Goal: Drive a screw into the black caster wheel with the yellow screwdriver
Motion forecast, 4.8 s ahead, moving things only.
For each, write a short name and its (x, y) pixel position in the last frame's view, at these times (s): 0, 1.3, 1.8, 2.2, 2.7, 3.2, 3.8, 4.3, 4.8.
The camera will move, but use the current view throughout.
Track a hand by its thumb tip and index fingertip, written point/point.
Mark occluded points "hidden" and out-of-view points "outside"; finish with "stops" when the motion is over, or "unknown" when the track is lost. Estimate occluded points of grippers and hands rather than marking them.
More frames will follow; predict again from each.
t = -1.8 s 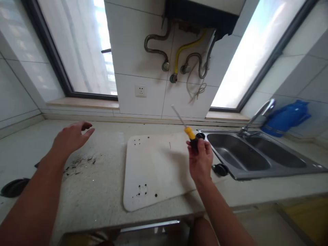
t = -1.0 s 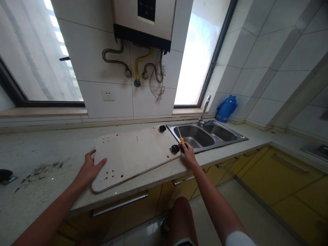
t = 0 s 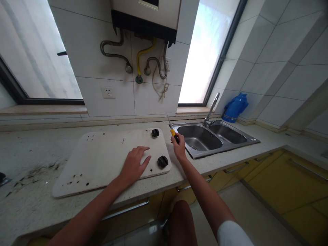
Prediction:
black caster wheel: (162, 162) (159, 157) stops
left hand: (149, 155)/(150, 150) (162, 163)/(162, 156) stops

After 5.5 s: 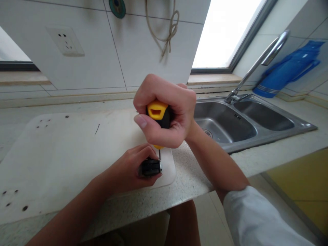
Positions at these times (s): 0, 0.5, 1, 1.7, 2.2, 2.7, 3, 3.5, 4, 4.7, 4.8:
yellow and black screwdriver: (159, 120) (154, 124) (163, 137) (161, 139) (164, 131) (162, 132) (163, 133) (165, 130) (159, 133) (163, 132) (163, 130)
left hand: (157, 172)/(155, 162) (156, 172)/(154, 162) (158, 173)/(164, 149) (156, 172)/(155, 161) stops
right hand: (147, 123)/(145, 123) (138, 128)/(135, 124) (141, 147)/(150, 141) (149, 138)/(144, 134) (150, 126)/(158, 125) (152, 135)/(146, 123) (151, 136)/(148, 126) (152, 126)/(146, 113) (148, 137)/(141, 125) (158, 133)/(140, 128) (157, 130)/(147, 129)

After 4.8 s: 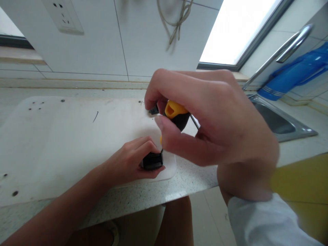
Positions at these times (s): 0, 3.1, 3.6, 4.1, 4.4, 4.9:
yellow and black screwdriver: (175, 120) (157, 136) (170, 175) (166, 197) (182, 168) (180, 174)
left hand: (160, 165)/(156, 155) (161, 168)/(160, 159) (160, 167)/(158, 155) (158, 170)/(161, 151) (158, 169)/(163, 148) (158, 168)/(164, 151)
right hand: (167, 118)/(156, 117) (163, 120)/(154, 133) (168, 145)/(160, 139) (149, 183)/(133, 151) (170, 162)/(167, 134) (164, 166)/(165, 129)

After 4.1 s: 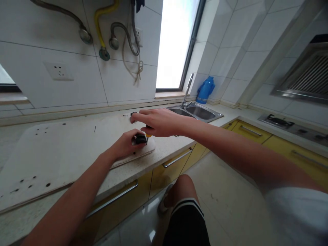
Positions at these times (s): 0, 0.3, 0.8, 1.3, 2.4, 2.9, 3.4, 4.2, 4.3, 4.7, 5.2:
yellow and black screwdriver: (149, 133) (153, 128) (153, 130) (152, 130) (151, 134) (152, 130) (147, 134) (148, 132) (147, 133) (146, 134) (144, 138)
right hand: (142, 127)/(134, 121) (148, 124)/(145, 118) (146, 126)/(143, 116) (145, 126)/(145, 117) (149, 133)/(155, 129) (150, 129)/(157, 127) (144, 133)/(151, 131) (145, 131)/(152, 128) (145, 131)/(152, 129) (144, 133)/(150, 131) (140, 137)/(147, 135)

